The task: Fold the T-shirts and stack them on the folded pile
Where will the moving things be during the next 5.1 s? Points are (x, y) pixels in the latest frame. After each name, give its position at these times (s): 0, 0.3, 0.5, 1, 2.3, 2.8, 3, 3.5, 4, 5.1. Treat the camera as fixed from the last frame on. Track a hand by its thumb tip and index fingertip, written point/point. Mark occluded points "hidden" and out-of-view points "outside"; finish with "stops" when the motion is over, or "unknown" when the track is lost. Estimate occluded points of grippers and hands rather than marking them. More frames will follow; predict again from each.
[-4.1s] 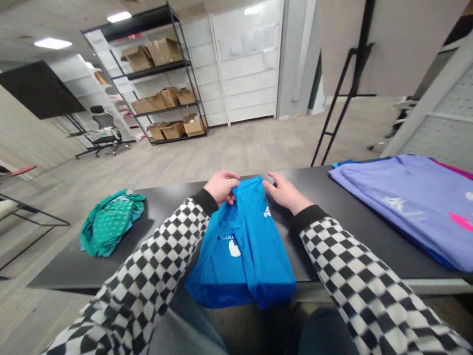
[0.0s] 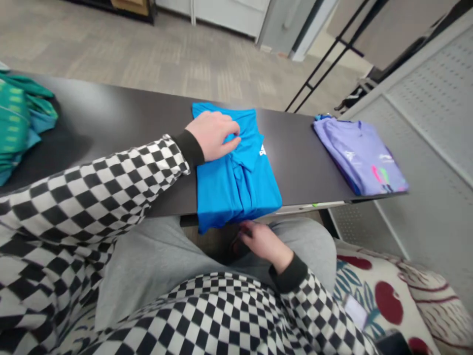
bright blue T-shirt: (235, 177) (229, 173) (232, 173) (230, 185) (245, 251) (251, 280) (257, 301) (253, 337) (248, 289) (247, 302)
left hand: (238, 142)/(236, 140) (215, 205)/(227, 203) (181, 236)/(185, 238) (212, 249)/(215, 240) (209, 317)/(212, 292) (212, 328)/(209, 307) (216, 353)/(214, 326) outside/(193, 341) (225, 312)/(220, 310) (229, 300)/(223, 292)
right hand: (242, 233)/(238, 230) (271, 218)/(269, 214) (261, 221)/(258, 214) (252, 249)/(251, 251) (275, 295)/(261, 274) (296, 339)/(284, 309) (317, 339)/(309, 290) (294, 351)/(295, 319) (286, 334)/(280, 319) outside/(265, 350)

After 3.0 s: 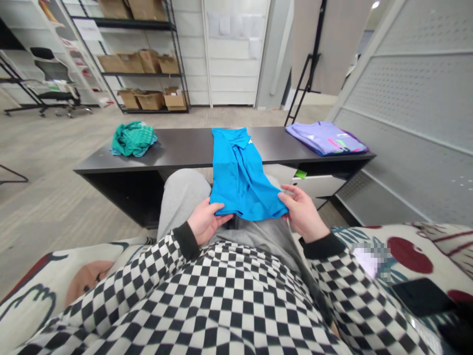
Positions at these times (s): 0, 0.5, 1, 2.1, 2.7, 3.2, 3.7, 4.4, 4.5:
bright blue T-shirt: (242, 177) (242, 191) (241, 184) (239, 184) (239, 184) (237, 185) stops
left hand: (225, 204)/(224, 197) (220, 234)/(214, 211) (234, 219)/(231, 219) (235, 207)/(231, 204) (227, 204)/(228, 204) (219, 206)/(217, 206) (227, 217)/(221, 205) (220, 233)/(229, 212) (217, 227)/(233, 213)
right hand: (277, 193)/(279, 188) (273, 217)/(275, 208) (273, 223)/(271, 220) (257, 224)/(257, 224) (263, 205)/(270, 211) (258, 216)/(257, 217) (240, 226)/(238, 226) (270, 225)/(258, 219) (268, 222)/(257, 219)

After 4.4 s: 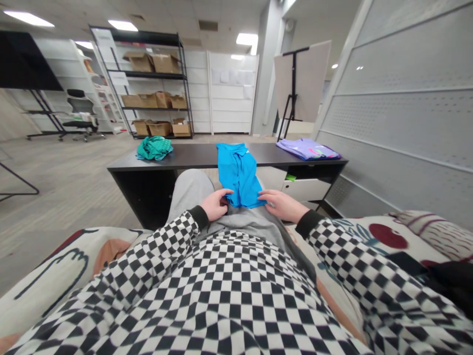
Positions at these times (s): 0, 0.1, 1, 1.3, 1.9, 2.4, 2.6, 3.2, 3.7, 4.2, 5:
bright blue T-shirt: (238, 176) (238, 176) (237, 143) (239, 143) (236, 161) (232, 143) (235, 150) (239, 128) (235, 161) (235, 152) (235, 148)
left hand: (227, 209)/(234, 193) (223, 205)/(236, 194) (225, 143)/(223, 145) (224, 129)/(228, 127) (220, 141)/(221, 138) (227, 152)/(233, 147) (224, 169)/(231, 158) (219, 122)/(223, 119) (221, 141)/(223, 142) (225, 141)/(224, 144) (219, 151)/(214, 156)
right hand: (266, 204)/(256, 201) (264, 202)/(255, 202) (259, 140)/(259, 145) (253, 127)/(250, 129) (240, 142)/(240, 140) (243, 151)/(237, 143) (250, 169)/(242, 154) (261, 124)/(259, 126) (244, 142)/(245, 146) (249, 139)/(250, 144) (255, 145)/(256, 149)

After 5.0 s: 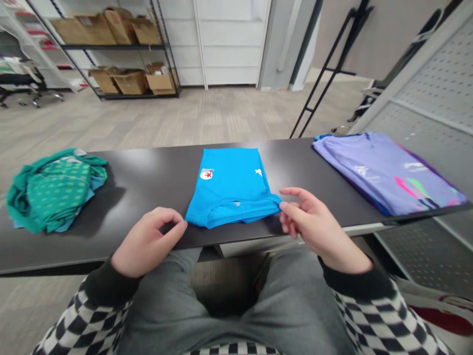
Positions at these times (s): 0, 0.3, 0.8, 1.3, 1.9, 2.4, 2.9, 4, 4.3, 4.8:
bright blue T-shirt: (232, 187) (233, 191) (234, 197) (236, 188) (257, 198) (272, 184) (272, 184) (313, 153) (357, 72) (389, 162)
left hand: (189, 222)/(181, 232) (193, 208)/(195, 203) (228, 240)/(233, 215) (210, 207)/(205, 186) (241, 218)/(242, 194) (226, 207)/(228, 195) (228, 216)/(233, 201) unknown
right hand: (280, 202)/(279, 193) (279, 204)/(274, 202) (271, 186)/(270, 192) (264, 214)/(244, 198) (256, 215)/(258, 185) (283, 178)/(277, 144) (264, 175)/(266, 159) (380, 114)/(375, 116) (448, 9)/(463, 16) (458, 190)/(439, 187)

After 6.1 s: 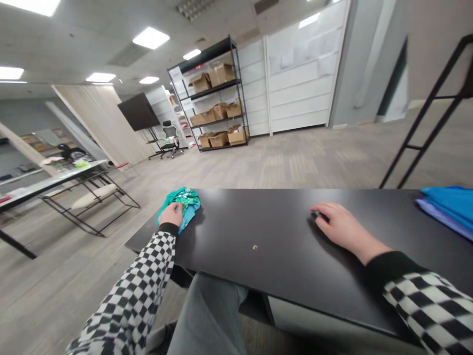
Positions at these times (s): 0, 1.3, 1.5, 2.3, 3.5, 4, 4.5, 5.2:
green patterned T-shirt: (181, 203) (271, 225) (290, 234) (292, 233) hidden (206, 236) (206, 220) (177, 218)
light blue T-shirt: (188, 215) (188, 215) (188, 215) (196, 213) (342, 255) (363, 244) (350, 243) (316, 220)
left hand: (181, 201)/(181, 206) (312, 270)/(329, 277) (285, 244)/(289, 227) (177, 205)/(174, 202) (339, 270)/(343, 255) (211, 213)/(211, 207) (206, 202)/(206, 197) (271, 208)/(277, 204)
right hand: (317, 215)/(308, 212) (316, 227)/(309, 226) (343, 211)/(340, 211) (363, 204)/(364, 197) unknown

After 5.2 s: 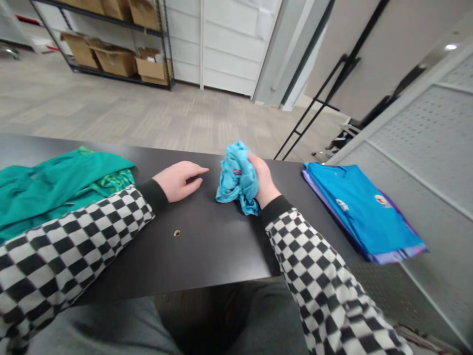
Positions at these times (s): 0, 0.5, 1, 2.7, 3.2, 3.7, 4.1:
light blue T-shirt: (253, 199) (231, 184) (237, 225) (190, 189) (173, 191) (172, 185) (167, 199)
left hand: (201, 180)/(208, 173) (221, 198)/(223, 178) (230, 184)/(239, 169) (161, 140)/(167, 150) (157, 150)/(167, 152) unknown

